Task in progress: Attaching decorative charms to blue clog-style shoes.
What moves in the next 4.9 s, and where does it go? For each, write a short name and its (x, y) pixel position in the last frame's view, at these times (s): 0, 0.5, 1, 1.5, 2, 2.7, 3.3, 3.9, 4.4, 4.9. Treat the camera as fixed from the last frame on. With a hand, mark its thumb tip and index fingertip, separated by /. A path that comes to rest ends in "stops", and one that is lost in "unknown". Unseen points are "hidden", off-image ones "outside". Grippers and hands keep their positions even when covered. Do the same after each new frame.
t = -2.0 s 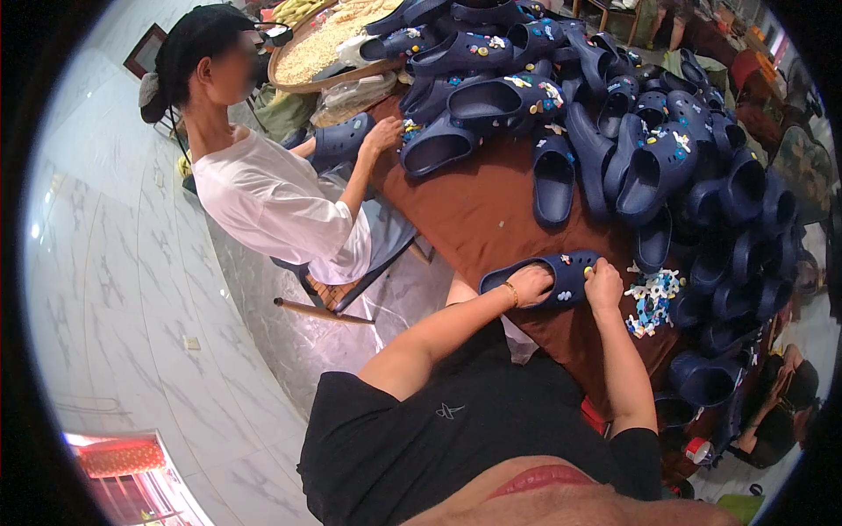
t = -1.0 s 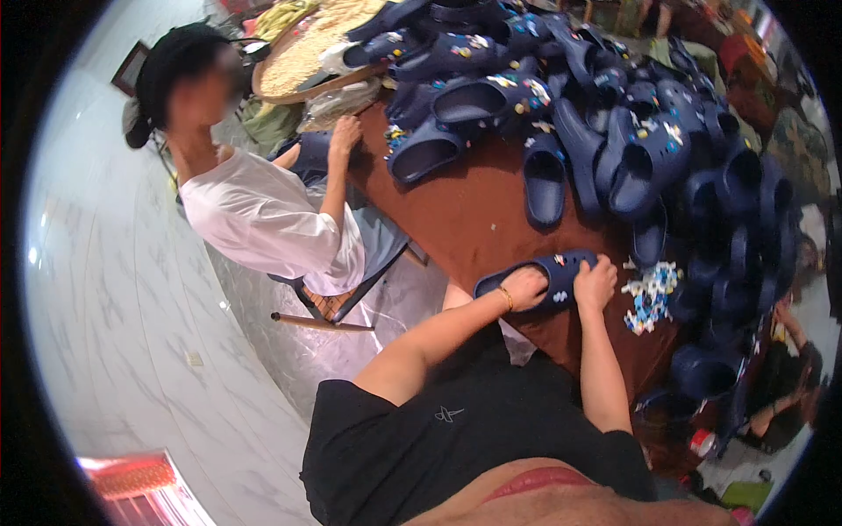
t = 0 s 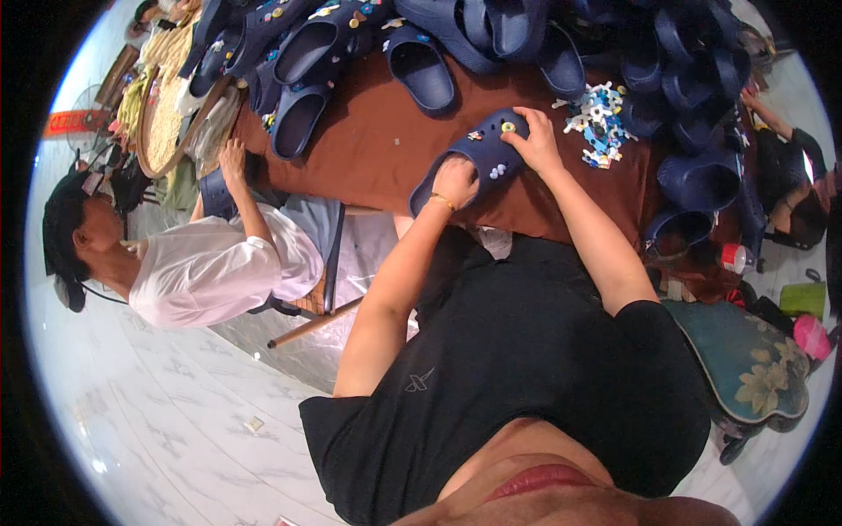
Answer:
navy clog with charms: (474, 160) (502, 140) (679, 141) hidden hidden hidden hidden hidden hidden hidden
navy clog with charms: (320, 43) (320, 43) (320, 43) (320, 43) (322, 31) (343, 41) (466, 182) (471, 177) (474, 171) (483, 167)
left hand: (480, 178)/(474, 170) (498, 170)/(495, 155) (628, 200)/(655, 190) (462, 146)/(463, 122) (345, 52)/(327, 37) (353, 38)/(350, 41) (482, 180)/(479, 176) (513, 167)/(517, 151) (498, 172)/(499, 151) (498, 171)/(497, 151)
right hand: (509, 135)/(519, 113) (498, 223)/(517, 175) (657, 189)/(664, 168) (727, 171)/(730, 175) (736, 188)/(747, 187) (711, 172)/(716, 160) (528, 180)/(525, 152) (524, 152)/(521, 129) (516, 136)/(517, 125) (545, 128)/(548, 125)

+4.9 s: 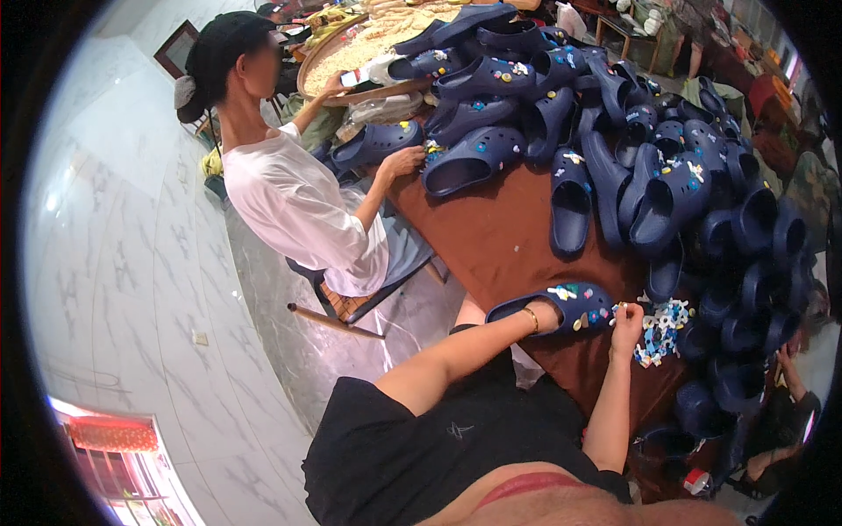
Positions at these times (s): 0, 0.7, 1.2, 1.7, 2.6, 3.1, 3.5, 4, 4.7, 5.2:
navy clog with charms: (558, 309) (556, 301) (560, 305) (560, 307) (561, 306) (561, 305) (565, 299) (553, 304) (565, 303) (557, 273)
left hand: (563, 319)/(573, 303) (563, 313)/(568, 300) (575, 309)/(584, 296) (564, 318)/(568, 307) (559, 317)/(566, 306) (555, 319)/(555, 312) (559, 312)/(560, 301) (574, 308)/(579, 295) (563, 309)/(566, 298) (546, 293)/(551, 277)
right hand: (621, 309)/(625, 308) (596, 306)/(603, 292) (602, 314)/(609, 300) (600, 317)/(607, 308) (592, 317)/(591, 303) (591, 321)/(594, 310) (590, 323)/(596, 320) (575, 291)/(564, 282) (632, 313)/(634, 306) (612, 328)/(623, 316)

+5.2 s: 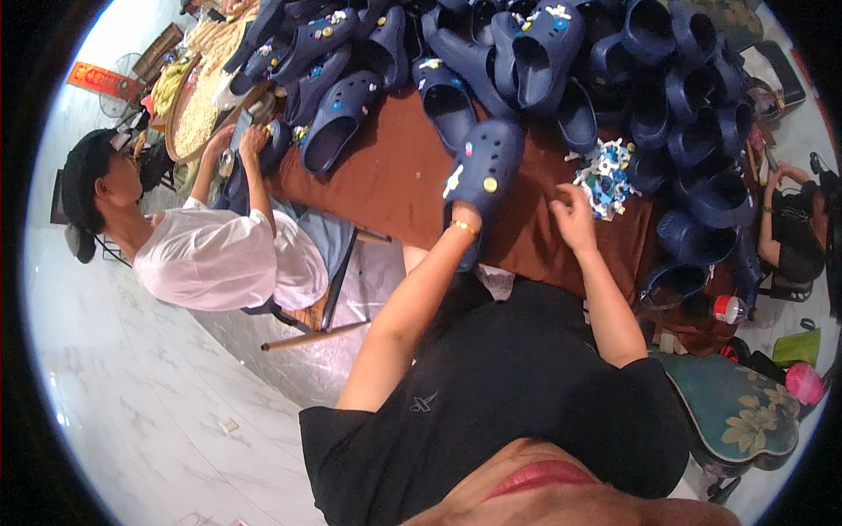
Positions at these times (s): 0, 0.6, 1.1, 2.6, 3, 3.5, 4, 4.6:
navy clog with charms: (480, 181) (497, 103) (482, 38) (448, 110) (454, 51) stops
navy clog with charms: (316, 43) (316, 43) (316, 43) (339, 127) (462, 208) (513, 209) (505, 205) (497, 208)
left hand: (481, 205)/(479, 189) (503, 183)/(492, 157) (472, 190)/(461, 161) (358, 193)/(347, 196) (459, 243)/(451, 234) (492, 222)/(504, 209) (487, 221)/(494, 209) (490, 221)/(501, 205)
right hand: (557, 205)/(563, 190) (510, 191)/(522, 175) (508, 172)/(509, 165) (462, 148)/(467, 137) (501, 146)/(496, 142) (541, 202)/(536, 183) (535, 206)/(541, 194) (527, 193)/(521, 184)

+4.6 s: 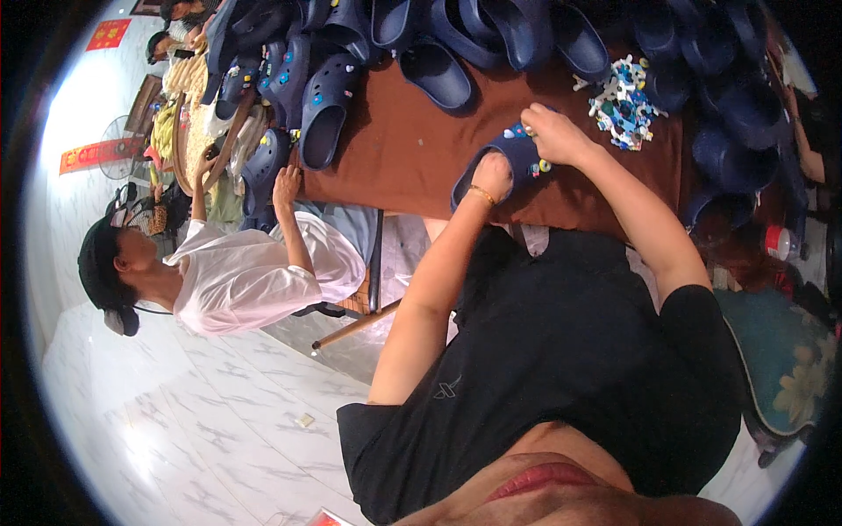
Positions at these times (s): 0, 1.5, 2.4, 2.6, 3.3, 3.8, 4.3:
left hand: (510, 172)/(519, 152) (512, 175)/(519, 161) (531, 180)/(528, 175) (512, 175)/(516, 166) (506, 172)/(516, 158) (506, 171)/(506, 169) (504, 170)/(511, 160)
right hand: (541, 136)/(532, 128) (559, 155)/(557, 151) (573, 162)/(572, 161) (565, 167)/(564, 166) (560, 176)/(557, 158) (549, 178)/(552, 167) (545, 182)/(547, 161)

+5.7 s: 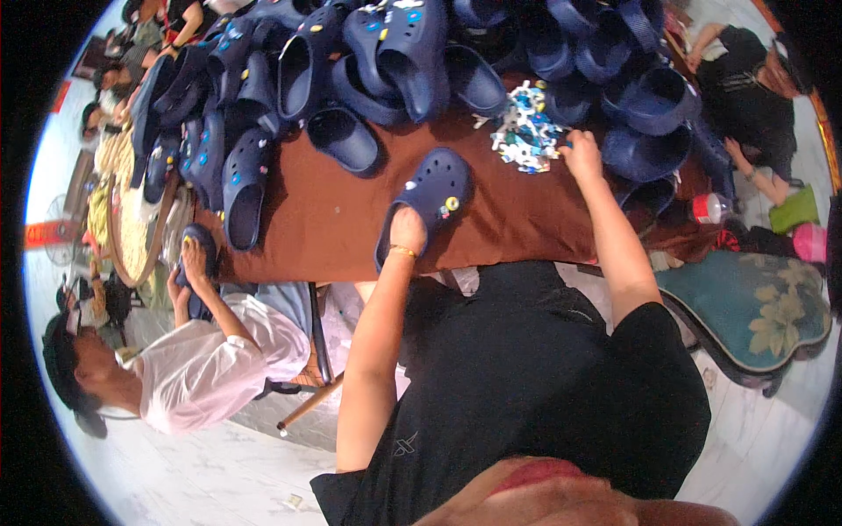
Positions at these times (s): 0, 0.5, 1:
small blue charm: (567, 143) (446, 171) (447, 171)
left hand: (418, 220)/(421, 201) (417, 221)/(420, 202) (439, 219)/(436, 217)
right hand: (564, 149)/(572, 139) (455, 171)/(455, 163) (460, 165)/(463, 148)

